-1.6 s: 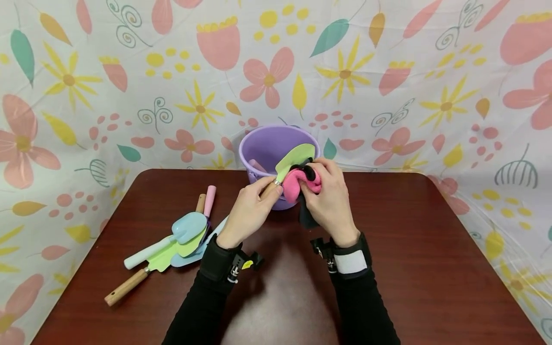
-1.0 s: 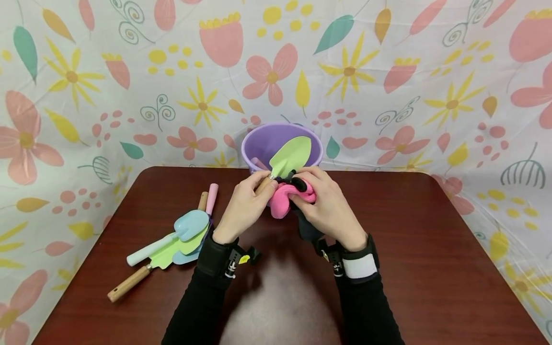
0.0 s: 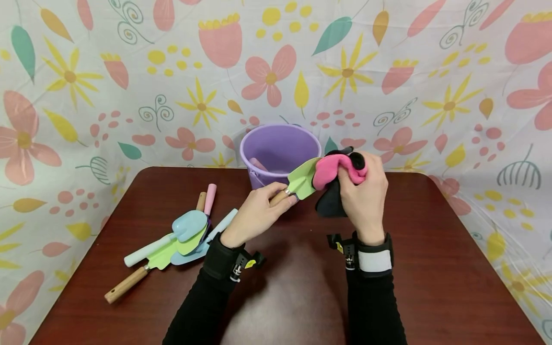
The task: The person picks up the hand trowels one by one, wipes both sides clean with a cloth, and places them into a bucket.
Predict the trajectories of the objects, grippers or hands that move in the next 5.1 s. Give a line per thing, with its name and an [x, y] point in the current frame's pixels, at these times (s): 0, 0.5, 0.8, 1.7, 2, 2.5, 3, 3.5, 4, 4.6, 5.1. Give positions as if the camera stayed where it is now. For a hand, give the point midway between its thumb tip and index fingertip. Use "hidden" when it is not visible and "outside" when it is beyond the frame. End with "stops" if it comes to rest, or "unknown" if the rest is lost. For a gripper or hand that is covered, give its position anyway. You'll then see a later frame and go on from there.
light green pointed trowel with wooden handle: [296, 186] [292, 176] [295, 177] [304, 190] [304, 192] [299, 183] [294, 176] [309, 193] [309, 197] stops
pink and dark gray cloth: [335, 176] [350, 177] [324, 193] [337, 187] [347, 181] [343, 185] [324, 195] [330, 204] [356, 188] [356, 186] [322, 171]
left hand: [302, 196] [296, 192] [300, 196] [300, 212] [299, 214] [295, 201] [293, 197] [305, 209] stops
right hand: [355, 160] [366, 164] [330, 173] [351, 164] [368, 162] [363, 165] [337, 171] [344, 168] [363, 165] [362, 166] [349, 167]

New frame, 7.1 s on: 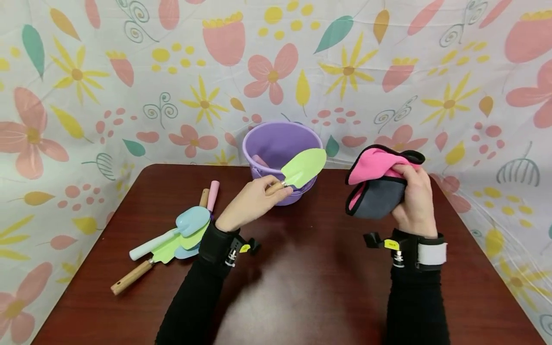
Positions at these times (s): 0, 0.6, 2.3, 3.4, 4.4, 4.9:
light green pointed trowel with wooden handle: [292, 177] [278, 149] hidden hidden hidden hidden
pink and dark gray cloth: [379, 179] [388, 203] [366, 227] [363, 226] stops
left hand: [293, 192] [276, 160] [289, 162] [236, 160] [179, 235] [176, 235]
right hand: [404, 162] [398, 189] [373, 217] [388, 215] [377, 211] [369, 218]

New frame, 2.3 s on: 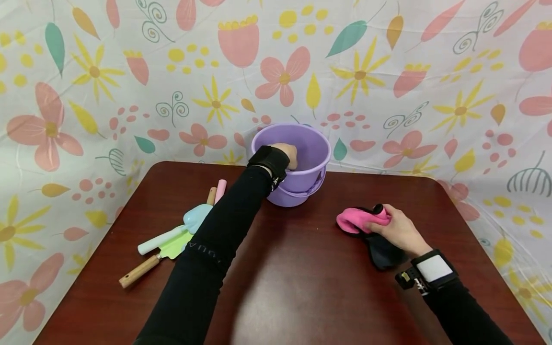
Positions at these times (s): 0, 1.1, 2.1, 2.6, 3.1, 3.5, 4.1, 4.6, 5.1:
light blue trowel with pale handle: [180, 230] [180, 230] [180, 230] [177, 227] [178, 215] [210, 210] [254, 193] [290, 186] [287, 177]
pink and dark gray cloth: [373, 231] [370, 230] [370, 230] [368, 231] [369, 225] [367, 212] [337, 195] [317, 178] [307, 166]
left hand: [298, 163] [246, 160] [188, 232] [184, 232] [191, 219] [220, 215] [256, 202] [286, 194] [288, 187]
right hand: [380, 221] [395, 219] [384, 215] [375, 222] [384, 212] [385, 193] [356, 177] [328, 165] [316, 164]

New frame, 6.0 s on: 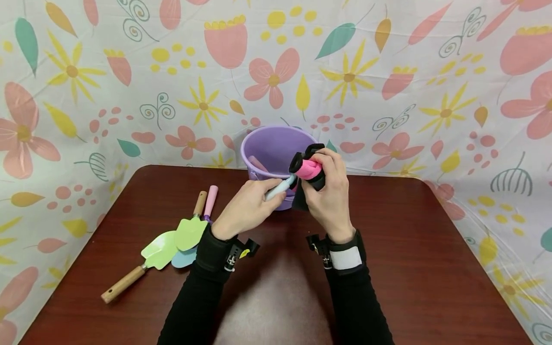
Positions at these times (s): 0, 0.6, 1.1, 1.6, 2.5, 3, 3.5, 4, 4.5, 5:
light blue trowel with pale handle: [288, 182] [289, 183] [281, 175] [288, 178] [292, 186] [298, 188] [298, 186] [295, 188] [304, 190] [304, 190]
pink and dark gray cloth: [309, 172] [324, 171] [345, 167] [316, 169] [309, 173] [330, 171] [329, 182] [313, 193] [327, 188] [339, 184]
left hand: [292, 194] [295, 195] [288, 185] [296, 187] [301, 194] [303, 200] [303, 196] [300, 197] [303, 202] [303, 202]
right hand: [316, 167] [343, 160] [367, 155] [335, 158] [317, 166] [346, 160] [346, 168] [324, 176] [344, 170] [362, 166]

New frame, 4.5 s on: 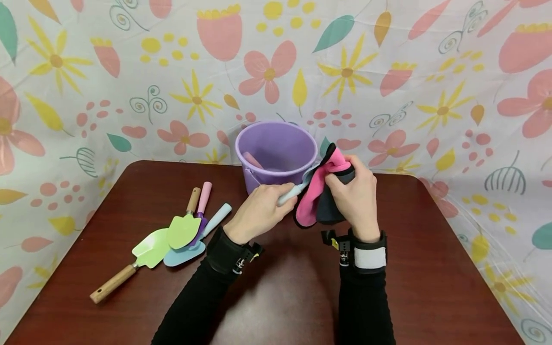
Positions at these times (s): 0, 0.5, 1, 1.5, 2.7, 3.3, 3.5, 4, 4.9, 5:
light blue trowel with pale handle: [300, 188] [300, 188] [296, 183] [287, 167] [309, 195] [312, 203] [308, 200] [298, 185] [302, 186] [302, 188]
pink and dark gray cloth: [324, 186] [336, 183] [323, 188] [328, 181] [342, 158] [375, 167] [375, 168] [356, 176] [345, 178] [347, 176]
left hand: [299, 200] [299, 200] [296, 196] [293, 183] [309, 209] [310, 213] [306, 210] [298, 200] [301, 203] [301, 204]
right hand: [341, 167] [359, 164] [339, 173] [343, 166] [372, 150] [412, 148] [414, 148] [382, 153] [363, 154] [368, 153]

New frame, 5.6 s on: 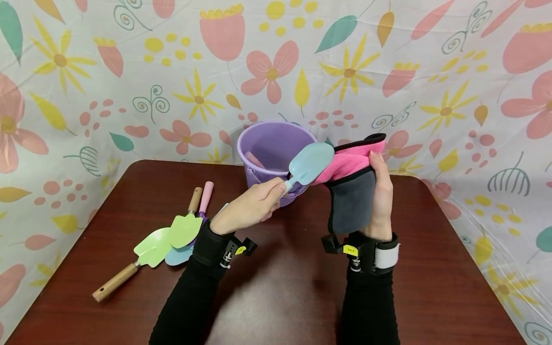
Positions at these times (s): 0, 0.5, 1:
pink and dark gray cloth: [349, 180] [337, 182] [337, 180]
right hand: [376, 156] [361, 157] [360, 154]

